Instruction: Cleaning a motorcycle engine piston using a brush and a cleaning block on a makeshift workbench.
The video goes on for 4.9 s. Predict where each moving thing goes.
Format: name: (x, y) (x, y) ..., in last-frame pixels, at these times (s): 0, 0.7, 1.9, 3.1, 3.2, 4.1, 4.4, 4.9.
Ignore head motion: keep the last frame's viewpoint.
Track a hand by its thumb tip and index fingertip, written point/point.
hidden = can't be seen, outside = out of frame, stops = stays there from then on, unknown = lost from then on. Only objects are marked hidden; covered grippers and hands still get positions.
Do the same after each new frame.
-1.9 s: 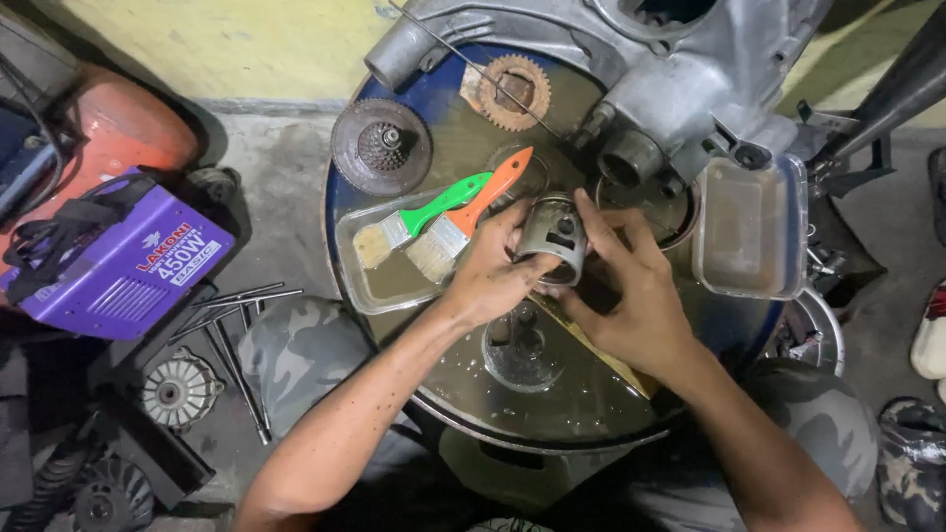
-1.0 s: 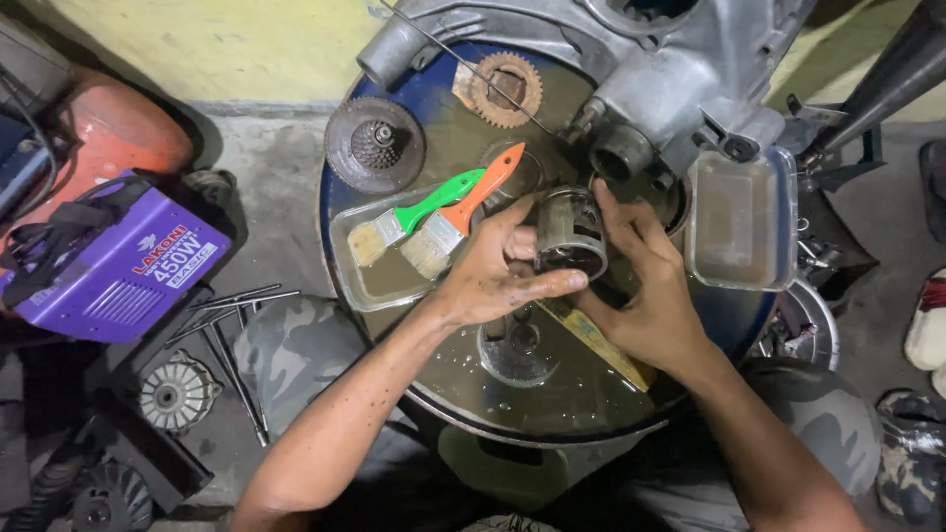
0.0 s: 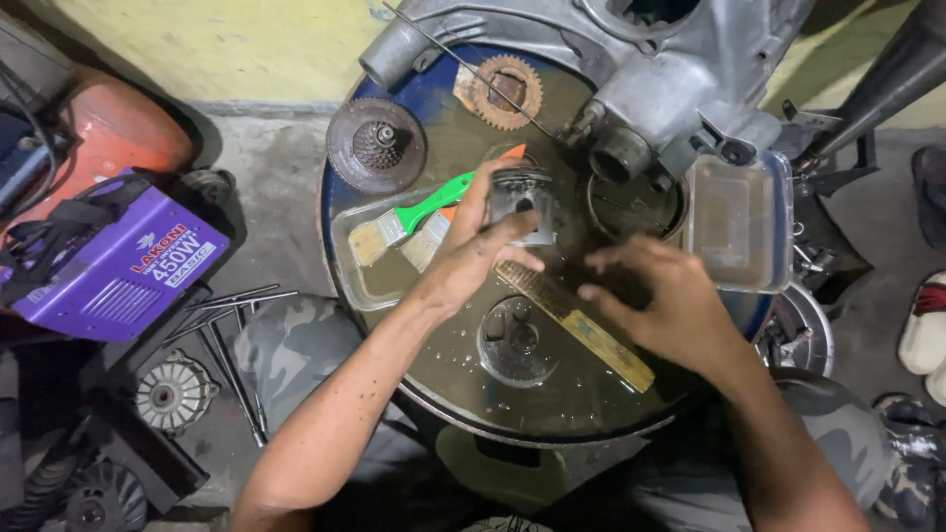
grey metal piston: (520, 205) (504, 203) (540, 240) (537, 268) (540, 267) (541, 275) (541, 281) (543, 283)
wire brush with yellow wooden handle: (575, 322) (577, 295) (591, 216) (604, 252) (596, 262) (625, 255) (638, 252) (614, 273)
left hand: (541, 214)/(528, 159) (539, 225)/(513, 150) (528, 236)/(534, 181) (513, 214)/(568, 240) (520, 221)/(566, 245) (532, 247)/(561, 255) (535, 248)/(563, 261) (538, 254)/(563, 268)
right hand: (597, 302)/(588, 256) (582, 313)/(578, 279) (596, 227)/(584, 189) (603, 207)/(612, 221) (593, 218)/(605, 239) (617, 223)/(639, 255) (626, 218)/(646, 241) (592, 250)/(615, 279)

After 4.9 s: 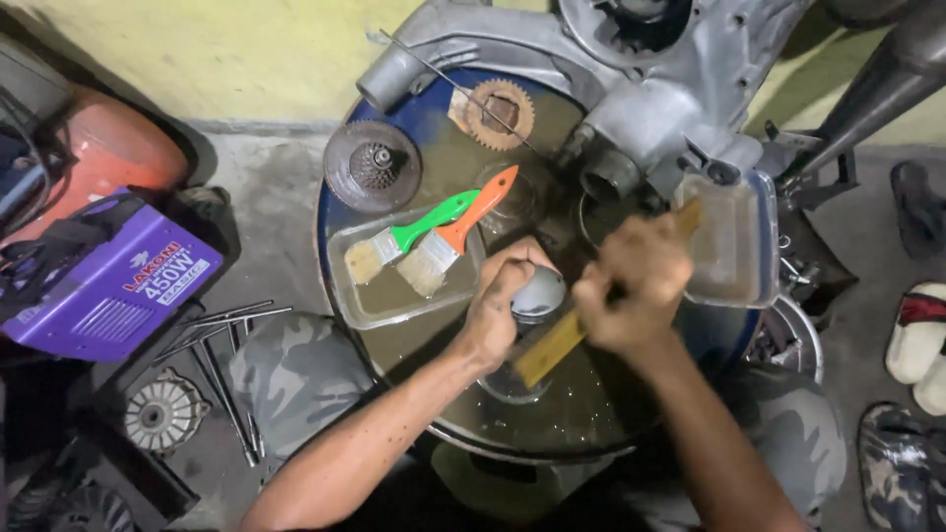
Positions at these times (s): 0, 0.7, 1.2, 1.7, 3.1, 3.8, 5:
wire brush with yellow wooden handle: (606, 294) (649, 261) (606, 292) (634, 272) (653, 259) (603, 302) (607, 298)
right hand: (583, 266)/(606, 294) (658, 228)/(672, 254) (583, 267)/(601, 294) (633, 229)/(637, 235) (646, 225)/(661, 245) (601, 277)/(615, 311) (593, 265)/(611, 294)

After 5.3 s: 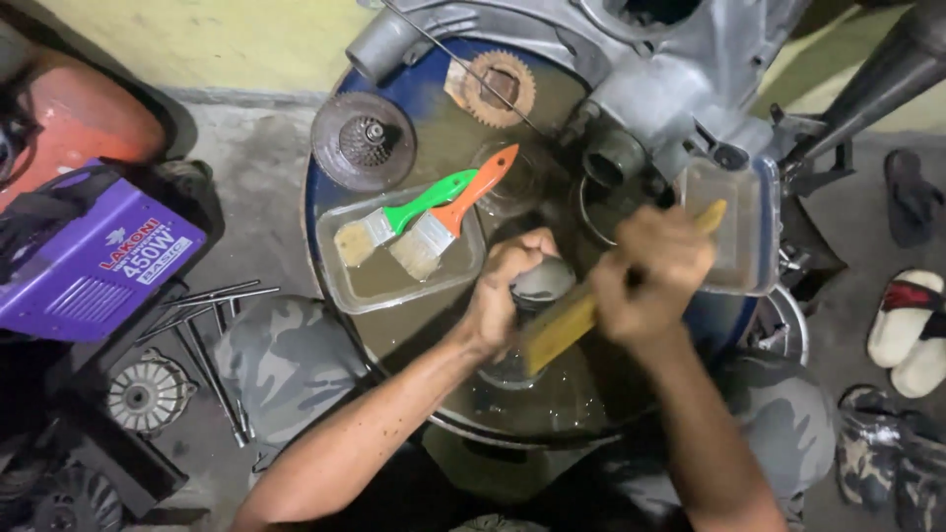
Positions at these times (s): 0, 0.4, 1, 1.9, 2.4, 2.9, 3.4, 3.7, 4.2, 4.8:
grey metal piston: (542, 287) (539, 294) (545, 289) (548, 282) (539, 294) (528, 294) (514, 241) (525, 232) (526, 215) (519, 255)
wire brush with yellow wooden handle: (618, 288) (650, 254) (645, 263) (618, 283) (656, 259) (697, 242) (696, 250) (629, 287) (658, 255) (642, 262)
left hand: (542, 256)/(557, 276) (535, 244)/(551, 263) (544, 238)/(559, 258) (549, 245)/(564, 269) (540, 243)/(559, 266) (524, 240)/(540, 269) (531, 216)/(519, 205) (549, 217)/(558, 195) (526, 229)/(535, 172) (503, 195)/(524, 205)
right hand: (607, 255)/(619, 278) (641, 218)/(664, 248) (640, 225)/(655, 243) (617, 238)/(626, 261) (643, 222)/(673, 255) (726, 198)/(740, 237) (657, 203)/(681, 236) (588, 282)/(599, 269) (636, 247)/(631, 235) (647, 209)/(654, 253)

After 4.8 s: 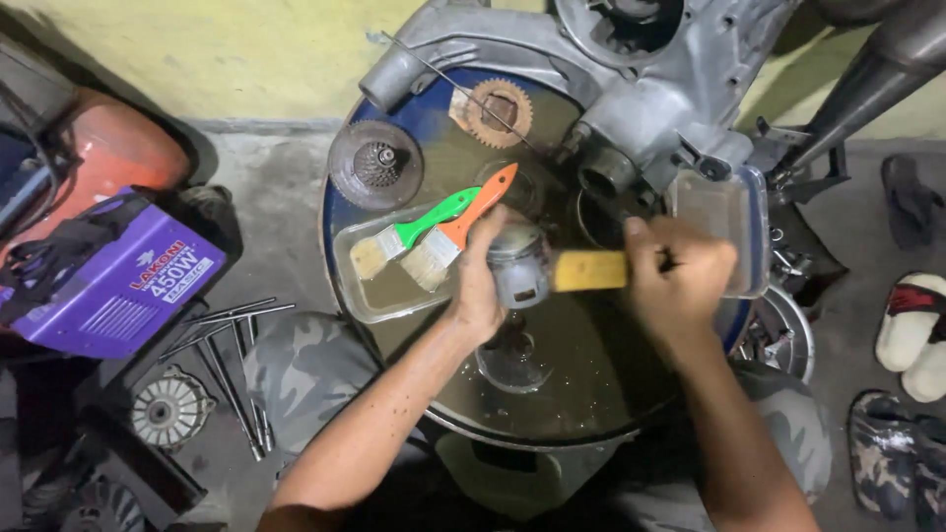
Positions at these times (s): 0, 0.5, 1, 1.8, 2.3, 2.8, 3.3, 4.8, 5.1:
grey metal piston: (519, 266) (546, 276) (547, 268) (544, 286) (541, 290) (539, 280) (546, 278) stops
wire brush with yellow wooden handle: (633, 269) (607, 273) (635, 255) (650, 248) (637, 258) (601, 279) (606, 269) (609, 286) (609, 291)
left hand: (502, 211)/(522, 220) (546, 239)/(570, 244) (548, 230)/(572, 241) (546, 242)/(574, 260) (544, 248)/(575, 262) (541, 242)/(560, 254) (548, 240)/(563, 255) (542, 237)/(569, 263) (531, 226)/(563, 253)
right hand: (634, 220)/(643, 261) (568, 234)/(616, 261) (630, 218)/(642, 233) (648, 211)/(669, 234) (640, 216)/(648, 232) (596, 238)/(608, 262) (604, 228)/(622, 257) (599, 244)/(624, 269) (605, 251)/(622, 272)

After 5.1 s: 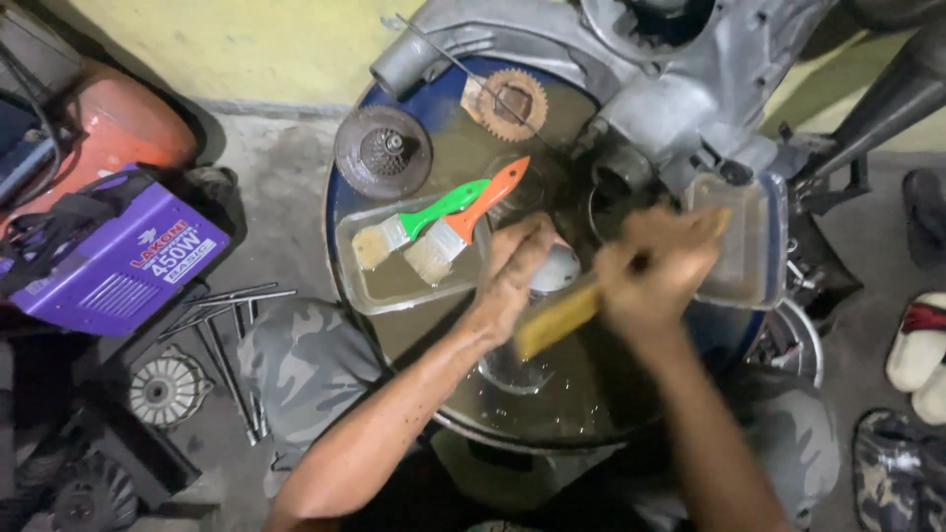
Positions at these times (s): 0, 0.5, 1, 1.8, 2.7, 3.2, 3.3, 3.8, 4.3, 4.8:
grey metal piston: (553, 276) (555, 275) (540, 278) (546, 265) (541, 271) (534, 281) (519, 273) (482, 201) (483, 227) (496, 242)
wire brush with yellow wooden handle: (618, 285) (605, 293) (665, 226) (598, 286) (638, 245) (633, 261) (666, 247) (639, 295) (648, 284) (638, 264)
left hand: (539, 214)/(571, 244) (550, 232)/(569, 229) (552, 223)/(573, 247) (547, 229)/(564, 240) (543, 221)/(564, 236) (515, 258)/(560, 239) (518, 212)/(543, 240) (474, 180)/(498, 170) (474, 178)/(503, 175) (482, 186)/(512, 216)
right hand: (615, 243)/(632, 267) (610, 240)/(621, 275) (672, 184)/(698, 221) (592, 247)/(605, 278) (642, 194)/(643, 213) (629, 218)/(637, 240) (677, 199)/(688, 239) (608, 304)/(624, 281) (612, 291)/(625, 267) (624, 257)/(633, 253)

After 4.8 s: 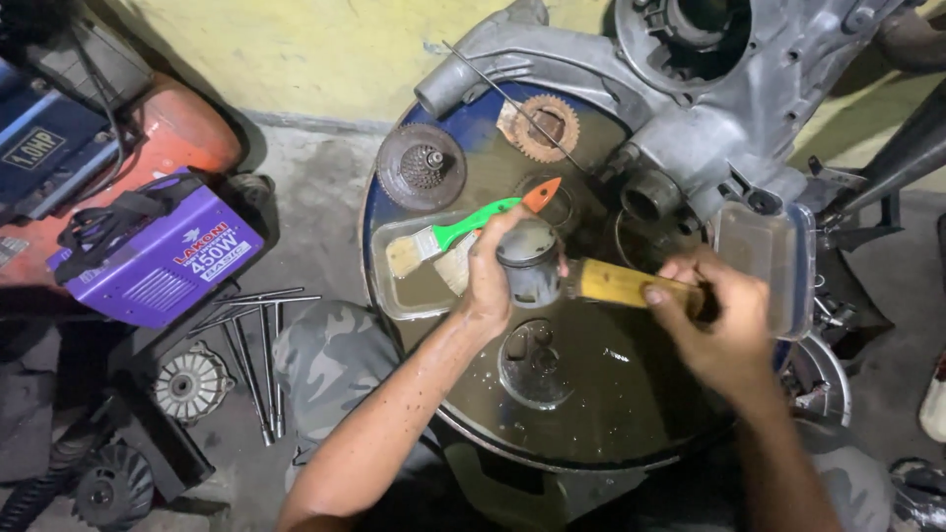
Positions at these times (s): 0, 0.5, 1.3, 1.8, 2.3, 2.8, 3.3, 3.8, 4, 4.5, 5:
grey metal piston: (529, 263) (536, 263) (541, 269) (575, 281) (582, 291) (582, 304) (581, 315) (531, 242) (527, 217) (521, 230) (515, 248)
wire brush with yellow wooden handle: (665, 294) (657, 276) (637, 284) (617, 306) (642, 304) (667, 296) (686, 299) (684, 312) (671, 315) (607, 324) (619, 314)
left hand: (520, 210)/(545, 240) (529, 212)/(557, 228) (529, 216)/(568, 245) (578, 241)/(601, 257) (577, 247)/(603, 276) (589, 261)/(611, 291) (604, 268)/(617, 297) (520, 190)/(549, 213) (512, 192)/(533, 194) (506, 202)/(538, 205) (485, 181)/(539, 213)
right hand: (652, 287)/(661, 283) (620, 276)/(662, 256) (600, 280)/(641, 274) (578, 288)/(622, 293) (649, 247)/(648, 278) (668, 254)/(685, 281) (690, 259)/(712, 294) (654, 290)/(683, 314) (646, 309)/(674, 324) (602, 347)/(609, 315) (615, 338)/(628, 304)

